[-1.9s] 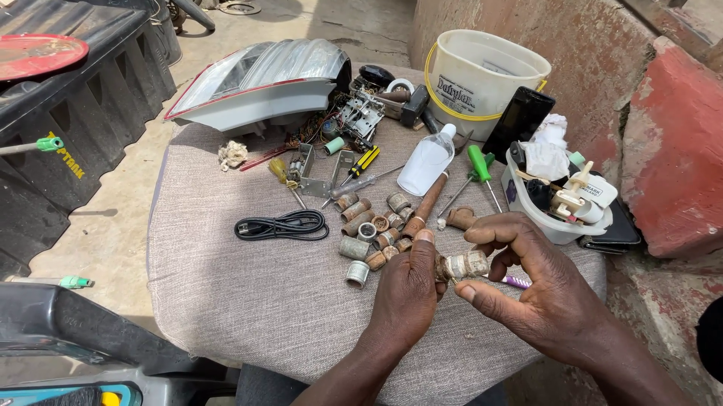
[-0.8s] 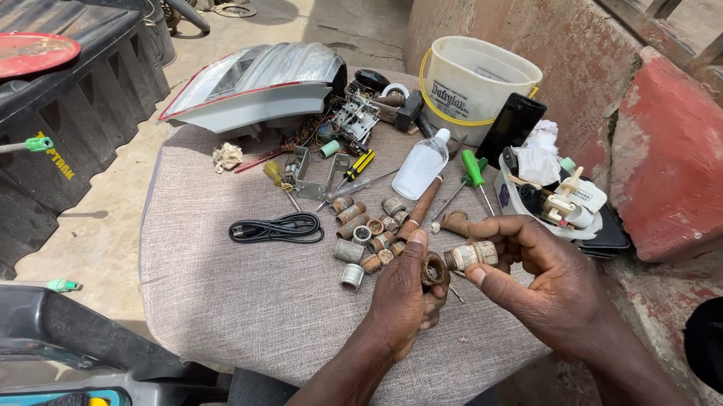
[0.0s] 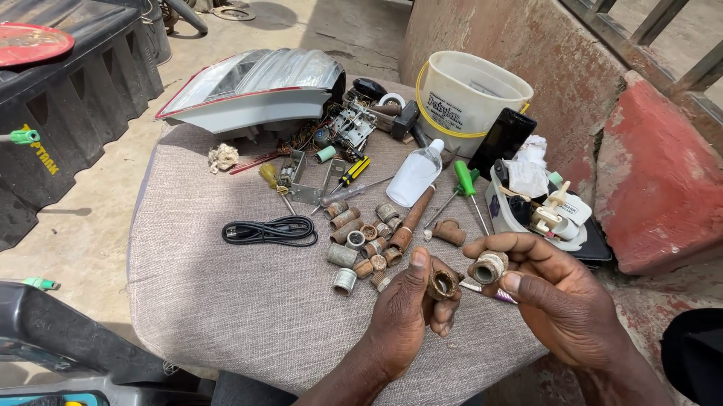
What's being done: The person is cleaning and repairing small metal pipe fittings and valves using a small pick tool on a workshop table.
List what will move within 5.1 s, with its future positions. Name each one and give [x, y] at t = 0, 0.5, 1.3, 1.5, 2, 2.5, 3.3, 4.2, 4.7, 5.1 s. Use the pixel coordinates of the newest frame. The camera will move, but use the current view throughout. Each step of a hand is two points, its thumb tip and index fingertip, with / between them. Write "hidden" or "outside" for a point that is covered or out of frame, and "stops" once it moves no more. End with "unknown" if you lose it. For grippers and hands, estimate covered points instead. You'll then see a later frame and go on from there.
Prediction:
rusty brass valve body: [442, 283] [439, 281] [425, 279] [425, 281] [428, 285] [427, 283] [426, 284] [420, 295] [416, 285] [421, 286]
threaded pipe fitting with white tape: [489, 267] [492, 254] [450, 278] [449, 278] [452, 279] [453, 280] [449, 276] [435, 271] [433, 267] [441, 272]
left hand: [422, 252]/[454, 297] [418, 251]/[451, 293] [407, 245]/[431, 284] [407, 244]/[427, 291] [410, 247]/[428, 306] [409, 248]/[430, 307] [408, 247]/[429, 300] [412, 254]/[430, 294] [406, 249]/[425, 283] [408, 249]/[423, 293]
right hand: [505, 279]/[481, 246] [515, 251]/[494, 251] [458, 296]/[450, 268] [456, 295]/[446, 264] [454, 293]/[455, 270] [458, 313]/[443, 257] [446, 293]/[456, 275] [417, 277]/[463, 277] [419, 277]/[451, 269] [428, 282]/[451, 275]

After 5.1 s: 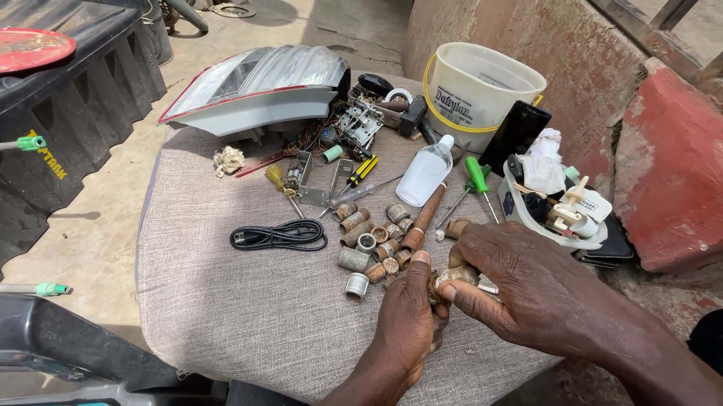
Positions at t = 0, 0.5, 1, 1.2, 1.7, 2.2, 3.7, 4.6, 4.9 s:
rusty brass valve body: [435, 291] [438, 293] [437, 290] [436, 289] [432, 287] hidden [453, 312] stops
threaded pipe fitting with white tape: [456, 277] [462, 276] [462, 278] [460, 281] [453, 261] [437, 257] [478, 292] [476, 286] [475, 283]
left hand: [420, 252]/[438, 298] [419, 253]/[444, 305] [417, 252]/[442, 308] [426, 250]/[427, 295] [408, 242]/[446, 255] [405, 237]/[422, 288] [441, 268]/[455, 333] [437, 265]/[451, 322] [426, 270]/[465, 304]
right hand: [444, 288]/[468, 279] [442, 282]/[483, 291] [442, 284]/[485, 288] [451, 308]/[471, 278] [430, 261]/[473, 271] [411, 271]/[435, 258] [465, 306]/[487, 302] [454, 305]/[458, 261] [450, 279]/[507, 310]

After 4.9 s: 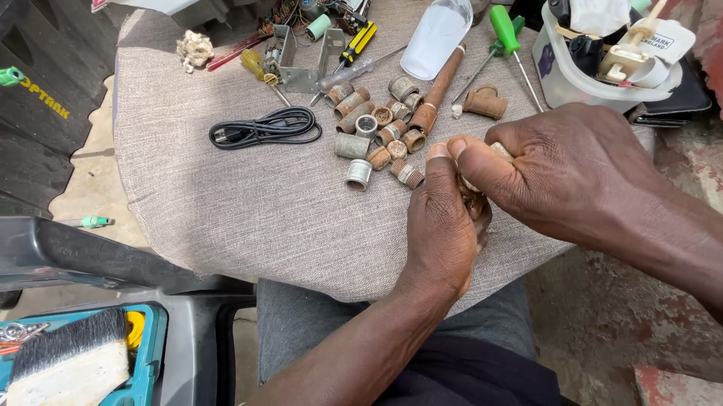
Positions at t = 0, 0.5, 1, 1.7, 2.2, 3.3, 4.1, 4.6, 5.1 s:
rusty brass valve body: [471, 196] [463, 189] [470, 199] [468, 195] [469, 191] [469, 183] [466, 180] [468, 180] [457, 173]
threaded pipe fitting with white tape: [495, 156] [473, 178] [501, 167] [497, 152] [496, 146] [495, 168] [492, 163] [497, 153] [485, 150]
left hand: [434, 146]/[482, 180] [435, 147]/[466, 208] [447, 146]/[476, 197] [424, 154]/[479, 171] [424, 138]/[496, 153] [435, 152]/[472, 188] [435, 146]/[480, 187] [434, 146]/[485, 169] [428, 141]/[459, 180]
right hand: [463, 154]/[535, 184] [464, 164]/[518, 185] [464, 176]/[518, 164] [445, 147]/[482, 206] [464, 139]/[529, 177] [476, 194]/[514, 183] [484, 192]/[489, 167] [480, 177]/[524, 189] [483, 190]/[476, 132]

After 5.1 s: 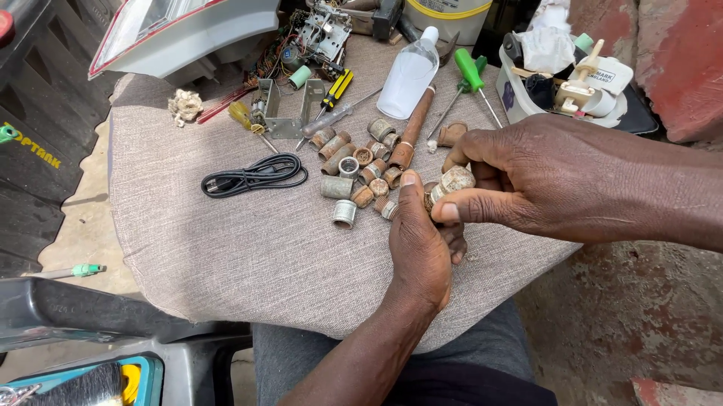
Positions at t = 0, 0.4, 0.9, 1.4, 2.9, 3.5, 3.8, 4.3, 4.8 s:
rusty brass valve body: [433, 204] [446, 217] [451, 218] [453, 209] [471, 229] [483, 233] stops
threaded pipe fitting with white tape: [454, 183] [461, 209] [476, 197] [477, 195] [497, 208] [520, 195] stops
left hand: [404, 177]/[435, 210] [421, 178]/[456, 203] [426, 180]/[469, 213] [430, 180]/[459, 211] [448, 186]/[488, 223] [463, 190]/[492, 254] [463, 191]/[494, 254] [460, 194]/[498, 228] [457, 197]/[494, 238]
right hand: [455, 220]/[446, 166] [484, 231]/[440, 198] [467, 224]/[450, 200] [471, 237]/[460, 170] [514, 247]/[463, 186] [534, 223]/[480, 188] [545, 201]/[483, 182] [541, 221]/[487, 192] [530, 224]/[485, 194]

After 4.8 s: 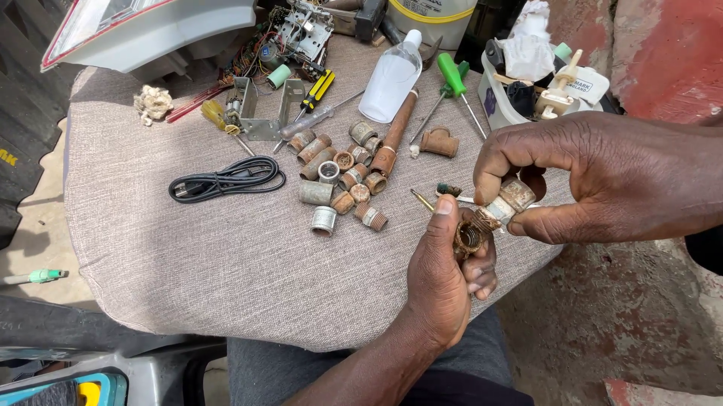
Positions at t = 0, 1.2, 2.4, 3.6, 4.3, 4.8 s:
rusty brass valve body: [469, 237] [458, 234] [452, 230] [451, 227] [455, 236] [449, 242]
threaded pipe fitting with white tape: [506, 204] [483, 219] [474, 215] [475, 218] [485, 210] [479, 211]
left hand: [444, 203]/[481, 245] [429, 201]/[469, 236] [418, 195]/[478, 218] [428, 191]/[474, 230] [431, 191]/[454, 247] [422, 195]/[442, 251]
right hand: [516, 232]/[471, 200] [473, 244]/[467, 218] [477, 264]/[477, 189] [469, 270]/[471, 196] [450, 212]/[497, 236] [447, 219]/[482, 250]

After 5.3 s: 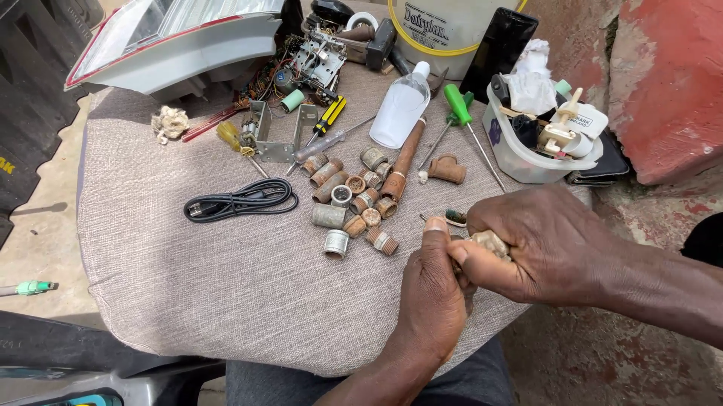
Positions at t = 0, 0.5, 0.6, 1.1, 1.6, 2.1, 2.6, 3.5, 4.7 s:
rusty brass valve body: [458, 268] [457, 261] [465, 264] [461, 247] [473, 259] [461, 266] [457, 258] [467, 250] [446, 234]
threaded pipe fitting with white tape: [487, 244] [483, 241] [493, 242] [491, 247] [501, 263] [487, 241] [481, 254] [485, 221] [472, 223]
left hand: [431, 220]/[453, 276] [431, 217]/[454, 274] [437, 221]/[461, 280] [437, 221]/[454, 277] [455, 226]/[464, 278] [420, 230]/[470, 265] [441, 219]/[449, 270] [434, 233]/[490, 249] [435, 191]/[453, 266]
right hand: [457, 252]/[500, 252] [461, 249]/[505, 254] [465, 247]/[510, 270] [467, 259]/[503, 261] [469, 267]/[510, 252] [442, 237]/[482, 284] [469, 278]/[476, 235] [462, 209]/[490, 261] [459, 260]/[470, 210]

